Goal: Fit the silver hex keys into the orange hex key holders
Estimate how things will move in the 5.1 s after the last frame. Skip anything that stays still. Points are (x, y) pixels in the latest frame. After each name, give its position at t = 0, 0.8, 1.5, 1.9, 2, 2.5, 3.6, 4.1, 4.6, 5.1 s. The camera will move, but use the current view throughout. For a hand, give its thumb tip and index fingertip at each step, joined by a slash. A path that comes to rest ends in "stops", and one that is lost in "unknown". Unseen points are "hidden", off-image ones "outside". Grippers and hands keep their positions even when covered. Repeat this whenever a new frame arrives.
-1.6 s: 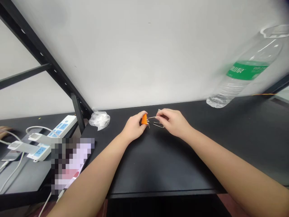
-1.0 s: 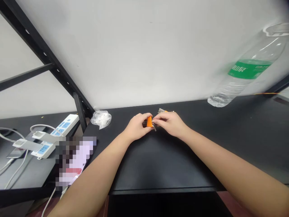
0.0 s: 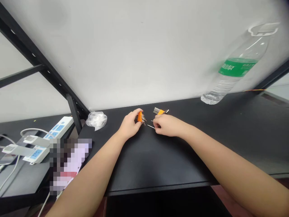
orange hex key holder: (140, 117) (140, 117) (143, 119) (143, 119) (142, 120) (144, 121) (136, 114) (139, 117) (141, 119) (141, 119)
silver hex key: (153, 121) (149, 116) (149, 116) (149, 117) (148, 118) (148, 120) hidden hidden hidden hidden
silver hex key: (152, 127) (152, 127) (152, 127) (152, 127) (152, 127) (152, 127) hidden (149, 114) (148, 117) (147, 118)
left hand: (140, 123)/(144, 112) (140, 121)/(143, 111) (143, 124)/(146, 114) (144, 124)/(147, 116) (143, 124)/(147, 117) (145, 125)/(149, 119) (138, 119)/(139, 108) (138, 123)/(144, 112) (141, 124)/(146, 114) (140, 124)/(147, 114)
right hand: (158, 130)/(159, 130) (157, 120)/(154, 120) (155, 118)/(150, 121) (158, 120)/(152, 122) (159, 120)/(152, 122) (152, 119)/(148, 121) (158, 123)/(158, 125) (155, 117)/(152, 116) (154, 119)/(149, 120) (154, 120)/(148, 122)

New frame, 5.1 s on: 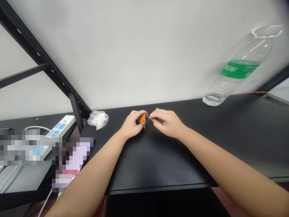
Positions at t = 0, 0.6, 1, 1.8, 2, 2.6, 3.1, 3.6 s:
tiny silver hex key: hidden hidden hidden hidden (155, 109) (150, 114) stops
left hand: (141, 124)/(148, 115) (143, 124)/(149, 114) (140, 119)/(144, 109) (143, 124)/(146, 113) (145, 125)/(149, 114) (146, 126)/(150, 115) stops
right hand: (155, 120)/(150, 122) (152, 119)/(150, 118) (149, 119)/(145, 117) (158, 125)/(157, 125) (156, 113)/(154, 107) (153, 115)/(151, 116) (155, 113)/(152, 116) (151, 117)/(148, 116)

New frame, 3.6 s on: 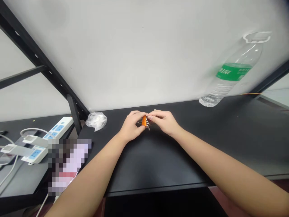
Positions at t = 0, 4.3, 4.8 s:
orange hex key holder: (144, 121) (156, 118) (147, 125)
left hand: (143, 125)/(149, 116) (158, 141)/(154, 128) (151, 131)/(150, 121)
right hand: (149, 118)/(147, 117) (157, 114)/(160, 120) (150, 119)/(153, 127)

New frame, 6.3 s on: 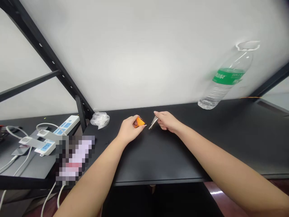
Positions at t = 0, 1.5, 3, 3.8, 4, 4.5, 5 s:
bunch of silver hex keys: (154, 122) (154, 131) stops
right hand: (154, 111)/(161, 118) (161, 130)/(158, 129) (155, 121)/(159, 125) (158, 124)/(154, 124) (159, 123)/(157, 125) (161, 123)/(159, 125) (163, 129)/(162, 129)

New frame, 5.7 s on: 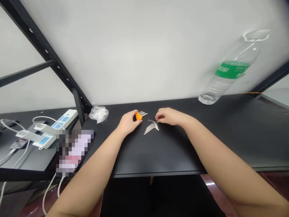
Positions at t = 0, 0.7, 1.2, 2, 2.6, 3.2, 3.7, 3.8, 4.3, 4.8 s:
bunch of silver hex keys: (151, 127) (151, 127) (151, 127) (150, 128) (151, 122) stops
thin silver hex key: (153, 121) (156, 114) (158, 115) hidden hidden hidden hidden hidden hidden hidden
large silver hex key: hidden hidden hidden hidden hidden (149, 116) (149, 115) (149, 116) (144, 120) (142, 122)
right hand: (161, 121)/(159, 122) (159, 116)/(158, 116) (165, 118)/(165, 119) (155, 128)/(149, 127) (158, 123)/(154, 122) (158, 117)/(155, 117) (155, 116)/(154, 116) (154, 116)/(152, 117) (152, 121)/(151, 120) (157, 126)/(156, 127)

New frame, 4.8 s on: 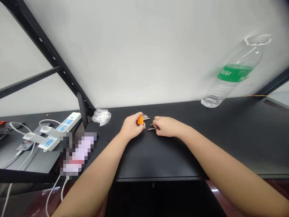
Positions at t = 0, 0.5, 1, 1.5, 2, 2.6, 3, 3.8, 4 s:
orange hex key holder: (140, 120) (141, 121) (142, 121) (143, 121) (142, 121) (143, 120) (142, 120) (143, 122) (146, 124)
large silver hex key: (144, 125) (146, 126) (147, 126) (147, 127) (147, 127) (146, 127) (146, 126) (147, 128) (150, 130)
silver hex key: hidden hidden hidden hidden hidden (154, 133) (152, 119) (150, 122) hidden
left hand: (141, 125)/(144, 116) (141, 126)/(144, 117) (142, 126)/(145, 116) (144, 126)/(147, 119) (144, 126)/(145, 117) (143, 125)/(148, 116) (143, 125)/(147, 117) (145, 127)/(148, 117) (147, 128)/(151, 121)
right hand: (159, 130)/(159, 130) (155, 121)/(154, 125) (153, 121)/(150, 124) (151, 127)/(145, 122) (149, 125)/(148, 126) (162, 132)/(162, 132) (159, 120)/(159, 122) (155, 124)/(155, 126) (150, 125)/(151, 125)

